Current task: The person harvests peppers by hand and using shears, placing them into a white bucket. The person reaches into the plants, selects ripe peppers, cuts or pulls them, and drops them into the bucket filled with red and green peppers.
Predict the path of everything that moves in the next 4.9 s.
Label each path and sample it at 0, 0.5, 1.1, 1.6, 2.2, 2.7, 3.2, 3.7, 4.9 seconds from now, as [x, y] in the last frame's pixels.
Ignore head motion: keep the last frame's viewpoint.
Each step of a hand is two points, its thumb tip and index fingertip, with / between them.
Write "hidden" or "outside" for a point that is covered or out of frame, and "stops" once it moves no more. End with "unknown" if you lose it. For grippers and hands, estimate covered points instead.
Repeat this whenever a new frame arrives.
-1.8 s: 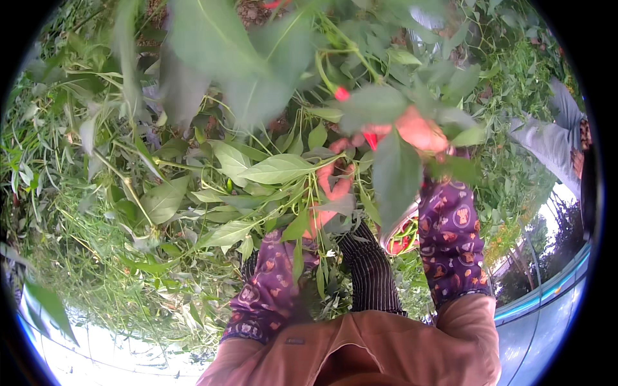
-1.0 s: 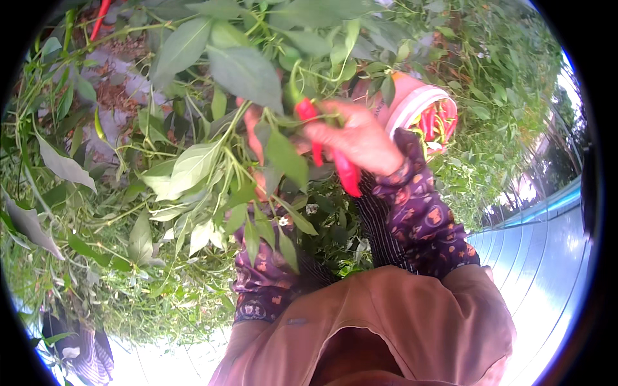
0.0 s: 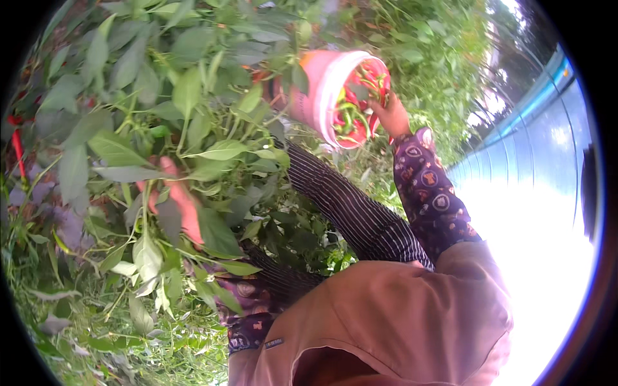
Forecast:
bunch of red chili peppers: hidden hidden hidden hidden [41, 122] [41, 122] [41, 122] hidden [104, 62]
leafy pepper plant branch: [154, 198] [184, 196] [150, 218] [151, 216] hidden hidden hidden hidden hidden
leafy pepper plant branch: hidden hidden hidden hidden [59, 102] [122, 165] [135, 184] [137, 192] [143, 199]
left hand: [163, 157]/[153, 157] [186, 165]/[189, 156] [176, 198]/[172, 180] [141, 194]/[147, 171] [141, 193]/[149, 175] [143, 183]/[143, 154] [141, 179]/[142, 172] [142, 183]/[147, 172] [155, 193]/[152, 180]
right hand: [368, 102]/[382, 91] [344, 33]/[345, 17] [126, 195]/[123, 187] [143, 199]/[131, 191] [51, 93]/[52, 67] [164, 194]/[130, 160] [218, 217]/[193, 200] [151, 167]/[147, 162] [60, 61]/[66, 57]

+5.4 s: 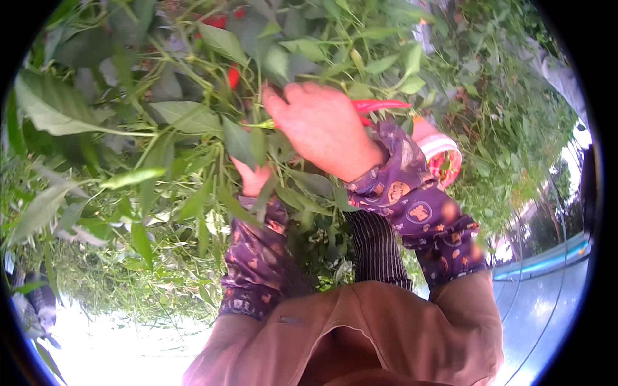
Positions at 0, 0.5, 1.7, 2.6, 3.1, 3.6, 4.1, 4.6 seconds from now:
bunch of red chili peppers: [369, 109] [373, 130] [213, 45] [396, 94] [459, 133] [438, 173] hidden hidden
leafy pepper plant branch: [241, 130] [244, 119] [246, 117] [245, 119] [247, 122] [244, 124] stops
left hand: [241, 129]/[246, 120] [263, 106]/[263, 101] [273, 108]/[272, 101] [266, 111]/[257, 108] [237, 113]/[247, 104] [227, 140]/[240, 104] [242, 122]/[254, 138] [246, 129]/[261, 125]
right hand: [294, 115]/[279, 93] [303, 157]/[303, 147] [206, 53]/[174, 49] outside [485, 116]/[476, 111] [436, 168]/[441, 166] [424, 72]/[417, 57] [254, 80]/[228, 72]

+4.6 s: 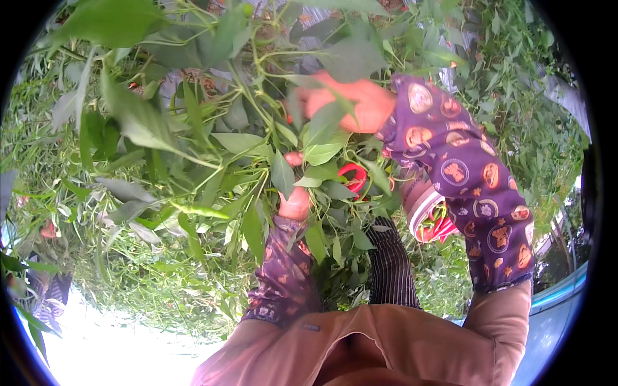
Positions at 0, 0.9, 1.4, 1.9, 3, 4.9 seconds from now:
bunch of red chili peppers: [292, 114] [292, 10] [344, 26] [401, 55] [461, 168] [453, 213]
leafy pepper plant branch: [285, 154] [288, 158] [284, 157] [292, 157] [296, 159] [304, 153]
left hand: [288, 156]/[302, 154] [282, 155]/[302, 150] [283, 157]/[298, 152] [269, 151]/[295, 144] [275, 138]/[286, 150] [283, 130]/[307, 128]
right hand: [301, 112]/[278, 102] [282, 29]/[281, 18] [245, 61]/[245, 39] [391, 67]/[394, 63] [475, 149]/[471, 147] [449, 210]/[466, 206]

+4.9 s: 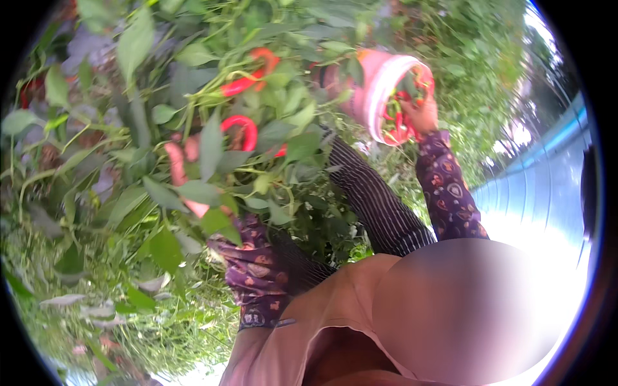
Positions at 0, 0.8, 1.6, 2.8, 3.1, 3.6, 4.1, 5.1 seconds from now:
bunch of red chili peppers with a curled one: [239, 132] [239, 132] hidden [233, 149] [261, 132] [341, 79] [309, 159] [434, 119]
leafy pepper plant branch: [193, 159] [193, 159] [199, 152] [189, 163] [190, 162] [183, 166] [179, 169] [166, 173]
left hand: [162, 156]/[177, 138] [166, 152]/[185, 144] [168, 163]/[197, 158] [160, 158]/[179, 168] [157, 160]/[184, 164] [165, 167]/[179, 160] [154, 175]/[156, 167] [140, 197]/[147, 170]
right hand: [405, 100]/[421, 87] [281, 22]/[294, 13] [213, 180]/[201, 158] [235, 138]/[242, 124] [265, 122]/[279, 108] [350, 70]/[354, 64] [317, 155]/[305, 145] [435, 115]/[442, 120]

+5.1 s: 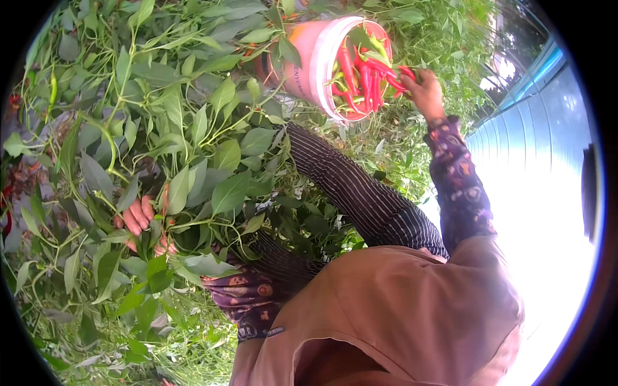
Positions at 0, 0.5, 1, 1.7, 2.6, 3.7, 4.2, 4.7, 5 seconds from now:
bunch of red chili peppers with a curled one: [398, 79] [382, 69] hidden hidden hidden hidden hidden hidden hidden
leafy pepper plant branch: [140, 220] [152, 219] [154, 211] [149, 206] hidden [175, 204] [163, 219] [179, 207] [180, 198]
left hand: [125, 248]/[123, 223] [129, 234]/[134, 220] [127, 220]/[142, 216] [123, 214]/[147, 209] [130, 181]/[145, 174] [164, 200]/[163, 186] [158, 203]/[160, 172] [164, 208]/[162, 192] [158, 208]/[159, 186]
right hand: [399, 74]/[409, 77] [376, 74]/[389, 54] [92, 31]/[105, 31] outside [150, 223]/[152, 206] [385, 60]/[384, 55] [51, 117]/[41, 110] [170, 124]/[158, 99] [191, 168]/[180, 154]

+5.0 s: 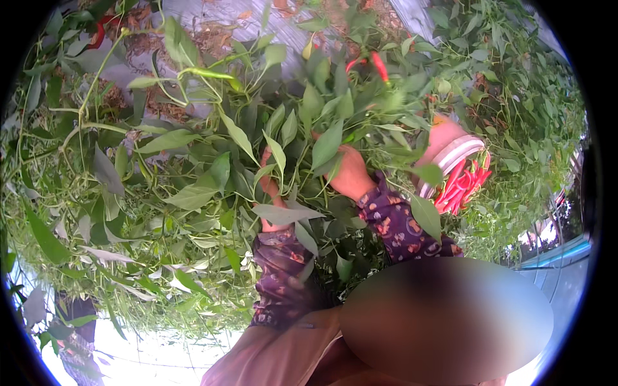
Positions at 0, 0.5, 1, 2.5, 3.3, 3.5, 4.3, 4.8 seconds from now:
bunch of red chili peppers: [372, 66] [372, 66] [372, 66] [309, 78] [461, 142] [447, 236] [479, 189] [517, 237]
leafy pepper plant branch: [285, 174] [284, 180] [276, 186] [281, 188] [277, 186] [274, 190] hidden hidden
left hand: [257, 166]/[268, 148] [281, 185]/[265, 166] [266, 178]/[263, 161] [273, 173]/[277, 160] [269, 176]/[271, 159] [272, 176]/[266, 163] [404, 231]/[393, 183] [368, 208]/[373, 194]
right hand: [316, 161]/[315, 143] [310, 190]/[306, 170] [344, 164]/[341, 138] [305, 78]/[319, 80] [433, 126]/[432, 118] [399, 213]/[407, 201] [442, 171]/[433, 171] [448, 231]/[444, 230]

